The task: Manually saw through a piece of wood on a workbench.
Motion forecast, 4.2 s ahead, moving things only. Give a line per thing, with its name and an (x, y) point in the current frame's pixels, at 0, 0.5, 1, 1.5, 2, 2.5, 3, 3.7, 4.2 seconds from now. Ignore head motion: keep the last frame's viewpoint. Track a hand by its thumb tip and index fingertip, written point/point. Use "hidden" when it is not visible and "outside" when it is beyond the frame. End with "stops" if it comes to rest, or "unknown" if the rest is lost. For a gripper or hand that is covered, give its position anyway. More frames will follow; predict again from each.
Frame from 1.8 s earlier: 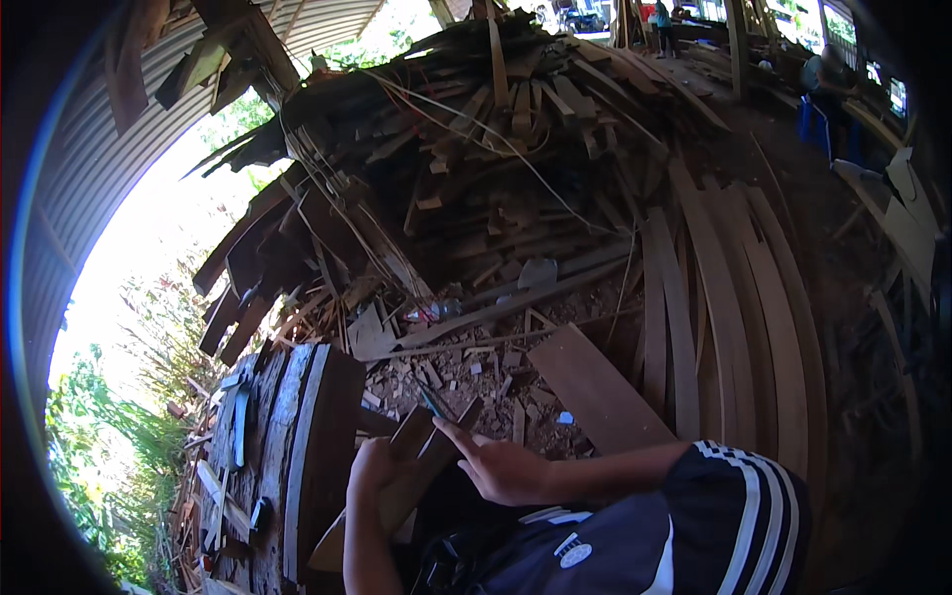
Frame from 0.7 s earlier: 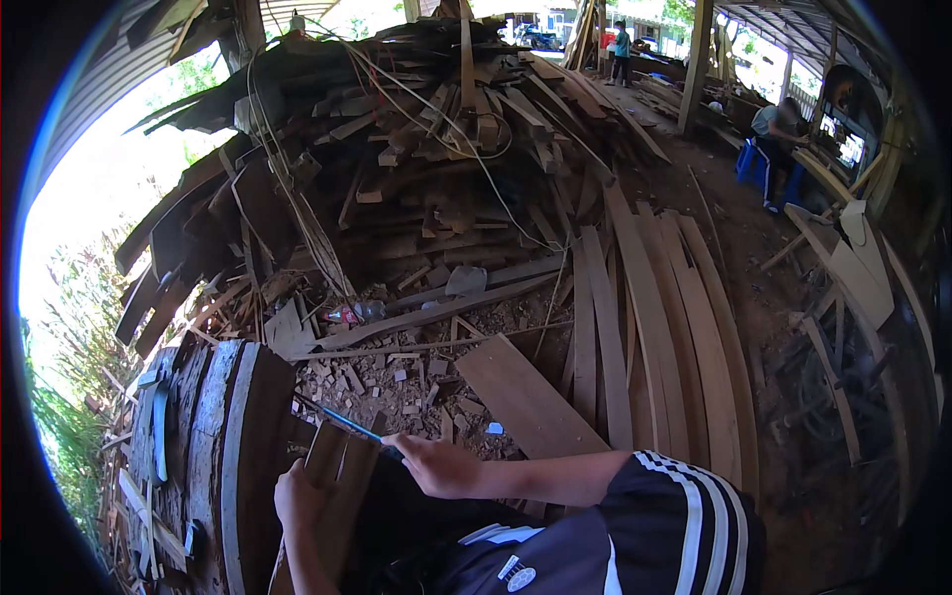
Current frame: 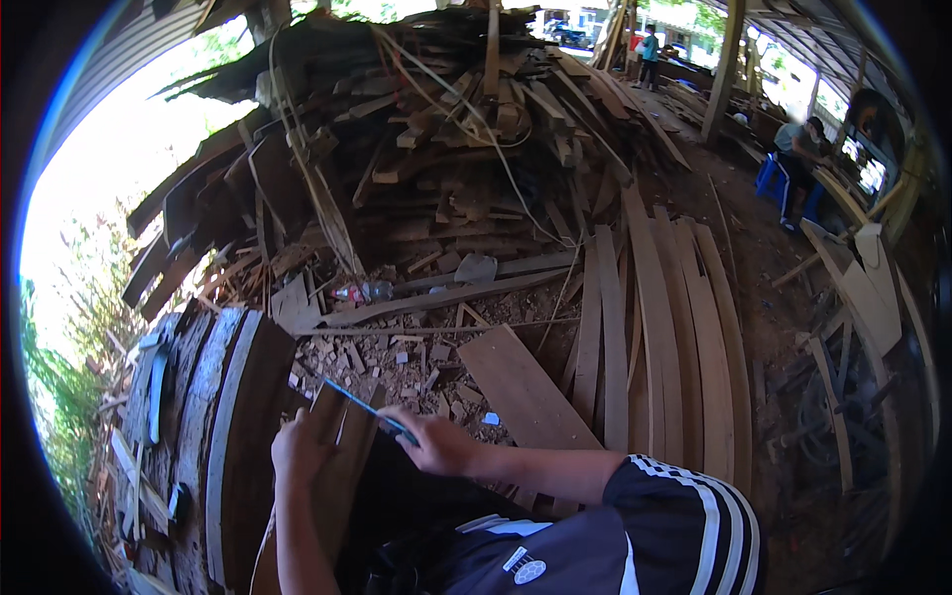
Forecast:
teal hacksaw: (372, 412) (406, 410) (371, 399) (422, 405) (400, 381) (409, 407) (379, 379) (402, 418) (373, 386)
slotted tapered wooden board: (321, 488) (311, 501) (320, 507) (321, 504) (331, 484) (322, 493) (329, 493) (316, 509) (324, 497)
left hand: (334, 453)/(307, 427) (331, 442)/(315, 426) (348, 445)/(320, 433) (348, 439)/(325, 427) (377, 437)/(356, 420) (358, 432)/(331, 421) (366, 434)/(349, 424) (346, 447)/(321, 437) (358, 440)/(331, 429)
right hand: (401, 443)/(387, 416) (468, 441)/(482, 455) (420, 425)/(435, 436) (490, 433)/(507, 454) (439, 409)/(457, 429) (470, 447)/(482, 461) (417, 406)/(432, 423) (428, 439)/(437, 448) (438, 433)/(448, 442)

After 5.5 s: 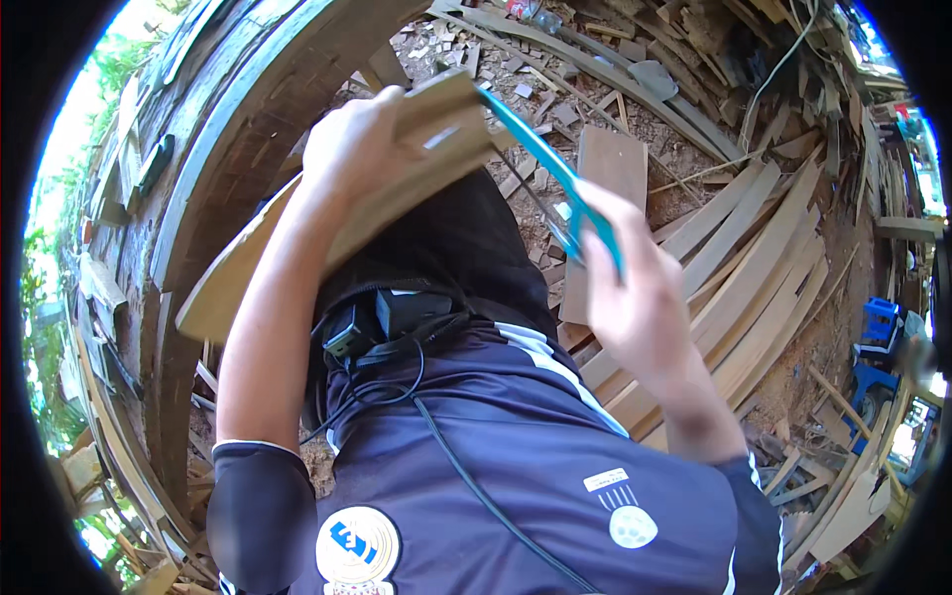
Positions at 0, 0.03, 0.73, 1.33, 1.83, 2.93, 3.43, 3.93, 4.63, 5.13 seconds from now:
teal hacksaw: (544, 158) (563, 175) (546, 167) (522, 141) (511, 109) (479, 25) (478, 51) (472, 63) (512, 112) (510, 77)
slotted tapered wooden board: (336, 204) (343, 202) (335, 222) (320, 181) (317, 156) (355, 125) (361, 121) (332, 165) (325, 167) (347, 159)
left hand: (432, 155)/(404, 115) (433, 157)/(404, 117) (435, 151)/(406, 128) (416, 109)/(384, 83) (399, 113)/(383, 76) (374, 108)/(366, 61) (383, 104)/(376, 74) (389, 118)/(396, 80) (410, 112)/(385, 81) (430, 115)/(407, 85)
right hand: (587, 226)/(585, 180) (609, 258)/(611, 212) (608, 271)/(608, 227) (559, 230)/(568, 187) (551, 197)/(557, 154) (492, 115)/(501, 55) (471, 147)/(476, 89) (468, 139)/(470, 101) (560, 184)/(563, 139) (530, 130)/(529, 95)

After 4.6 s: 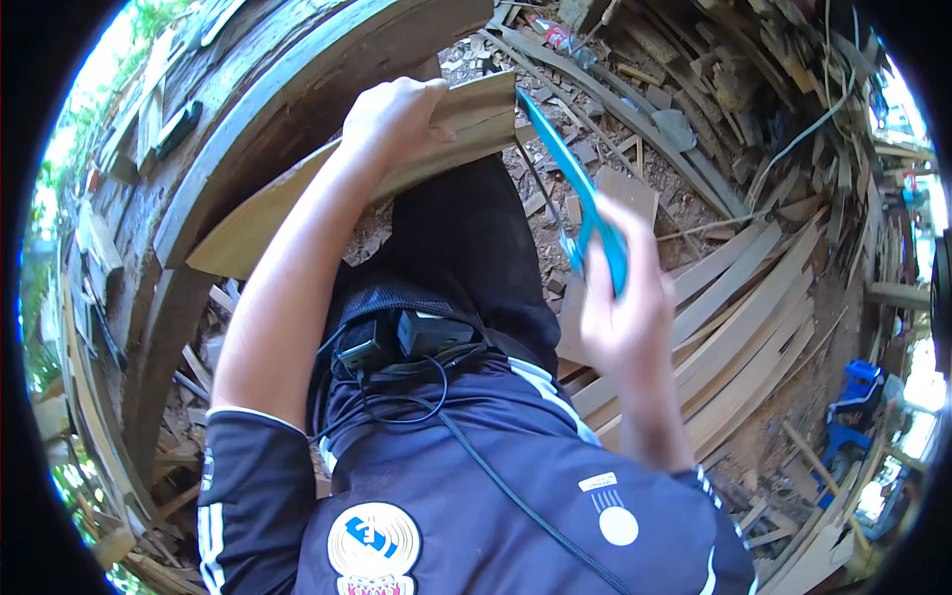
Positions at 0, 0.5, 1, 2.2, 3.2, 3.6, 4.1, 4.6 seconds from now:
teal hacksaw: (565, 164) (559, 120) (572, 161) (600, 179) (564, 126) (569, 187) (555, 139) (575, 185)
slotted tapered wooden board: (357, 173) (381, 169) (373, 168) (381, 166) (388, 175) (376, 180) (374, 185) (365, 187)
left hand: (452, 134)/(432, 97) (471, 141)/(453, 105) (469, 141)/(451, 106) (477, 139)/(457, 102) (480, 173)/(461, 133) (474, 157)/(448, 119) stops
right hand: (597, 241)/(609, 200) (568, 176)/(573, 142) (586, 226)/(604, 195) (623, 247)/(633, 206) (570, 178)/(582, 147) (576, 257)/(596, 221) (570, 197)/(580, 164) (588, 265)/(610, 232)

